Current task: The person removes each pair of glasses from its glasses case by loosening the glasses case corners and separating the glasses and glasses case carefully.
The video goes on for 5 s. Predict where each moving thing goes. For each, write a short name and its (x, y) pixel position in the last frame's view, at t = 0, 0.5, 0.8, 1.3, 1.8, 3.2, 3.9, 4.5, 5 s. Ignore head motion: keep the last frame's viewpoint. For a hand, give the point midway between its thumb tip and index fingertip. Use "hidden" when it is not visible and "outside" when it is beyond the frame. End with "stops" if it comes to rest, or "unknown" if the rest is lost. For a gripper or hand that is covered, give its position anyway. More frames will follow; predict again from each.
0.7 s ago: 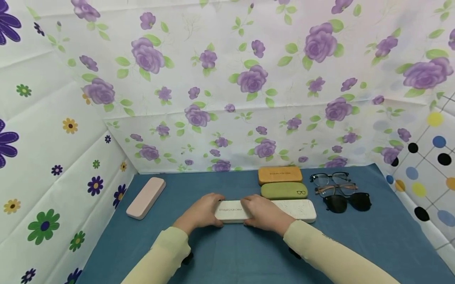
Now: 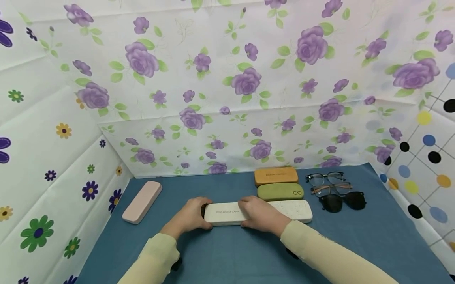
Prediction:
black sunglasses: hidden hidden hidden hidden hidden (228, 214) (228, 214) (228, 214) (218, 215)
right hand: (236, 213) (238, 214) (237, 213) (238, 215) (237, 214) (239, 204) (235, 198) (223, 197) (221, 214)

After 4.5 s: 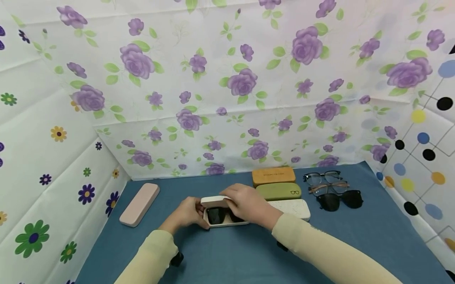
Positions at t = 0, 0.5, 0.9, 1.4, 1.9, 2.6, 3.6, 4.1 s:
black sunglasses: (225, 215) (216, 216) (217, 215) (216, 215) (224, 214) (217, 214) (253, 201) (293, 194)
right hand: (220, 198) (219, 215) (224, 214) (224, 215) (222, 212) (222, 213) (259, 200) (294, 194)

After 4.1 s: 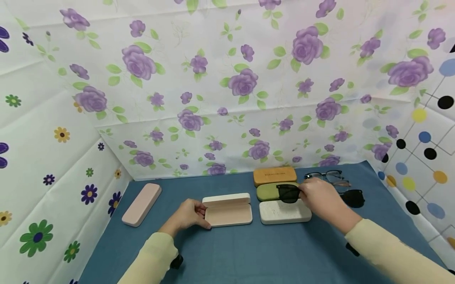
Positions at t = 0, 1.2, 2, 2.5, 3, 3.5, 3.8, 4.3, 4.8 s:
black sunglasses: (294, 193) (343, 214) (343, 214) (343, 214) (347, 213) stops
left hand: (208, 216) (208, 216) (208, 216) (208, 216) (208, 217) (208, 216) (208, 216) (207, 217) (207, 198)
right hand: (296, 193) (342, 210) (341, 210) (336, 203) (290, 185) (257, 191) (247, 193) (239, 198) (239, 198)

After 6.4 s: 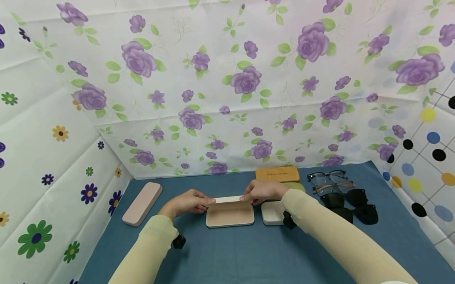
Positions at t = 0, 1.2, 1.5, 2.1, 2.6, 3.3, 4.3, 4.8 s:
plain white glasses case: (230, 211) (230, 214) (230, 214) (230, 214) (229, 214) (230, 215) (225, 189) (225, 180)
left hand: (212, 199) (212, 201) (211, 202) (211, 203) (212, 211) (212, 215) (210, 189) (211, 182)
right hand: (238, 198) (238, 203) (238, 204) (237, 203) (239, 210) (240, 214) (236, 186) (236, 179)

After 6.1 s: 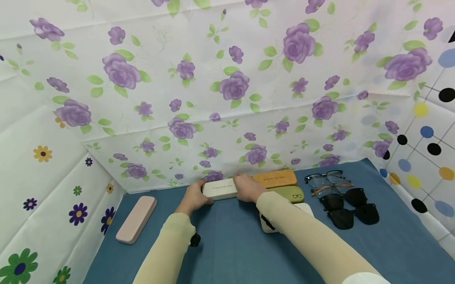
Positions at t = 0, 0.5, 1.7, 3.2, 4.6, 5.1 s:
pink glasses case: (136, 219) (136, 219) (136, 219) (147, 215) (227, 225) (226, 229)
left hand: (208, 189) (204, 188) (152, 201) (148, 220) (218, 222) (220, 228)
right hand: (234, 185) (235, 185) (252, 203) (255, 202) (232, 220) (232, 228)

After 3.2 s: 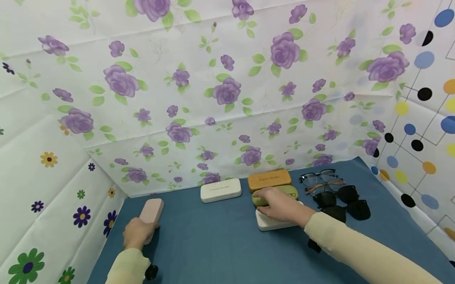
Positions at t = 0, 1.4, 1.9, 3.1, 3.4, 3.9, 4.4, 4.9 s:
pink glasses case: (148, 217) (223, 224) (223, 228) stops
left hand: (149, 222) (216, 222) (218, 227) (209, 231) stops
right hand: (250, 201) (229, 220) (229, 227) (231, 229) (232, 231) (233, 228) (233, 225) (226, 216)

